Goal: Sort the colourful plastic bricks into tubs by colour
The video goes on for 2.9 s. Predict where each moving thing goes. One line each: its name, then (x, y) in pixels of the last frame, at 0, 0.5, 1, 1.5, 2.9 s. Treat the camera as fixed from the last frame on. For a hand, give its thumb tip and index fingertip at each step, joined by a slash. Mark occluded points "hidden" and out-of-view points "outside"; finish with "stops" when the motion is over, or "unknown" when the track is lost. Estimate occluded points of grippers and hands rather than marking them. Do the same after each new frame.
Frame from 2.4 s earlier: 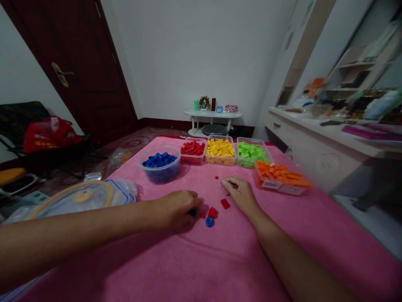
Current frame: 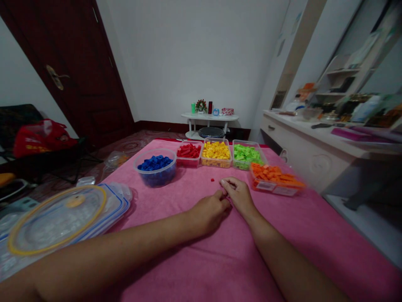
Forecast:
left hand: (228, 215)/(228, 213) (214, 179)/(215, 178) (199, 153)/(202, 151) (226, 204)/(227, 194) (194, 160)/(190, 154)

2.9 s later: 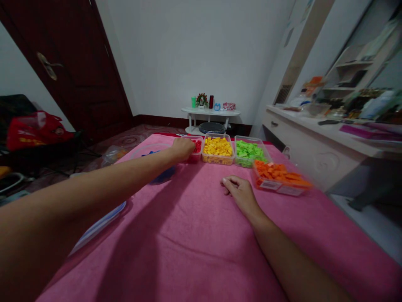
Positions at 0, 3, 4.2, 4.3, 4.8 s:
round tub of blue bricks: (163, 174) (163, 174) (163, 174) (163, 174) (169, 183)
round yellow-rimmed lid: hidden outside (76, 141) (133, 155) (157, 166)
left hand: (194, 157)/(191, 151) (40, 240)/(71, 213) (52, 119)/(69, 130) (113, 139)/(119, 149) (144, 156)/(142, 163)
right hand: (224, 180)/(221, 185) (163, 187)/(159, 188) (152, 160)/(159, 156) (167, 159)/(177, 155) (182, 163)/(188, 163)

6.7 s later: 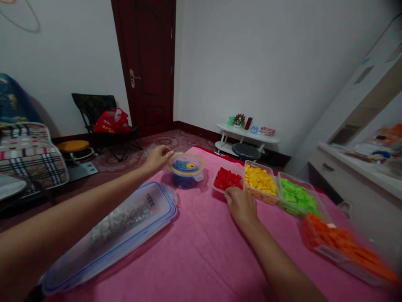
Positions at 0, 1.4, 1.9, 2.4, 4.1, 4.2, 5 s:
tub of red bricks: (228, 182) (237, 230) (237, 229) (237, 236) stops
blue-rimmed rectangular lid: (116, 228) (115, 234) (124, 231) (172, 231) (260, 179) (257, 181) (256, 181)
left hand: (174, 154)/(171, 156) (155, 233)/(149, 229) (135, 203)/(143, 204) (149, 188)/(154, 190) unknown
right hand: (229, 196)/(227, 195) (238, 270)/(230, 270) (238, 268)/(228, 267) (244, 280)/(253, 213) (260, 196)/(258, 208) (266, 198)/(266, 214) (271, 199)/(273, 206)

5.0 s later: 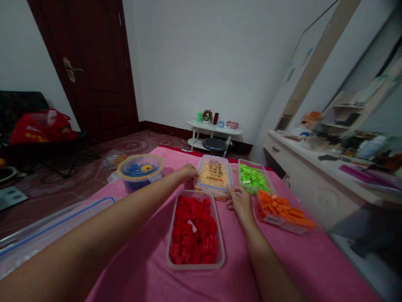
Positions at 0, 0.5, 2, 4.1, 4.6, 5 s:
blue-rimmed rectangular lid: (215, 172) (215, 173) hidden (201, 169) stops
blue-rimmed rectangular lid: (50, 232) (50, 232) (203, 176) hidden (254, 175) (251, 174)
left hand: (197, 179)/(200, 176) (191, 181)/(196, 174) (196, 156)/(228, 136) (176, 226)/(192, 221) (176, 224)/(185, 214) (173, 214)/(178, 202)
right hand: (228, 186)/(231, 192) (227, 188)/(229, 201) (247, 202)/(256, 211) unknown

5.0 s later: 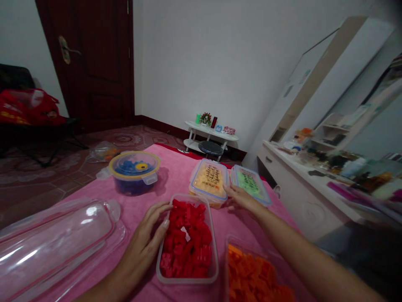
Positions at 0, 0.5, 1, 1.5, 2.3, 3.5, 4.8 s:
tub of green bricks: (247, 187) (246, 188) (246, 186) (247, 187) (246, 187) (251, 196) (251, 196)
clear plastic lid: (57, 250) (57, 250) (57, 250) (57, 250) (57, 250) (33, 273) (198, 269)
left hand: (167, 220)/(173, 206) (167, 216)/(172, 204) (166, 214)/(171, 202) (167, 216)/(171, 203) (167, 215)/(172, 205) (77, 291)/(89, 237) (183, 250)/(166, 268)
right hand: (221, 187)/(222, 194) (221, 176)/(220, 180) (225, 178)/(223, 181) (222, 180)/(222, 183) (220, 184)/(220, 187) (168, 282)/(156, 288) (227, 229)/(223, 206)

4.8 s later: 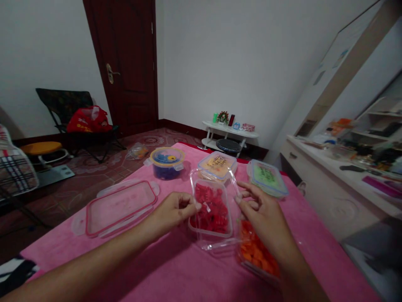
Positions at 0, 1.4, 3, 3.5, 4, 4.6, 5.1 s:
tub of orange bricks: (258, 253) (258, 253) (284, 229) stops
clear plastic lid: (215, 207) (271, 244) (287, 225) stops
red-rimmed rectangular lid: (121, 207) (121, 207) (128, 200) (149, 200) (178, 200) (212, 209) (208, 207)
left hand: (205, 204)/(194, 217) (243, 247)/(245, 269) (136, 218)/(140, 201) unknown
right hand: (237, 197)/(236, 184) (269, 222)/(259, 211) (289, 206)/(285, 207) (247, 203)/(242, 194) (217, 225)/(223, 189) (230, 208)/(229, 198) (239, 220)/(235, 218)

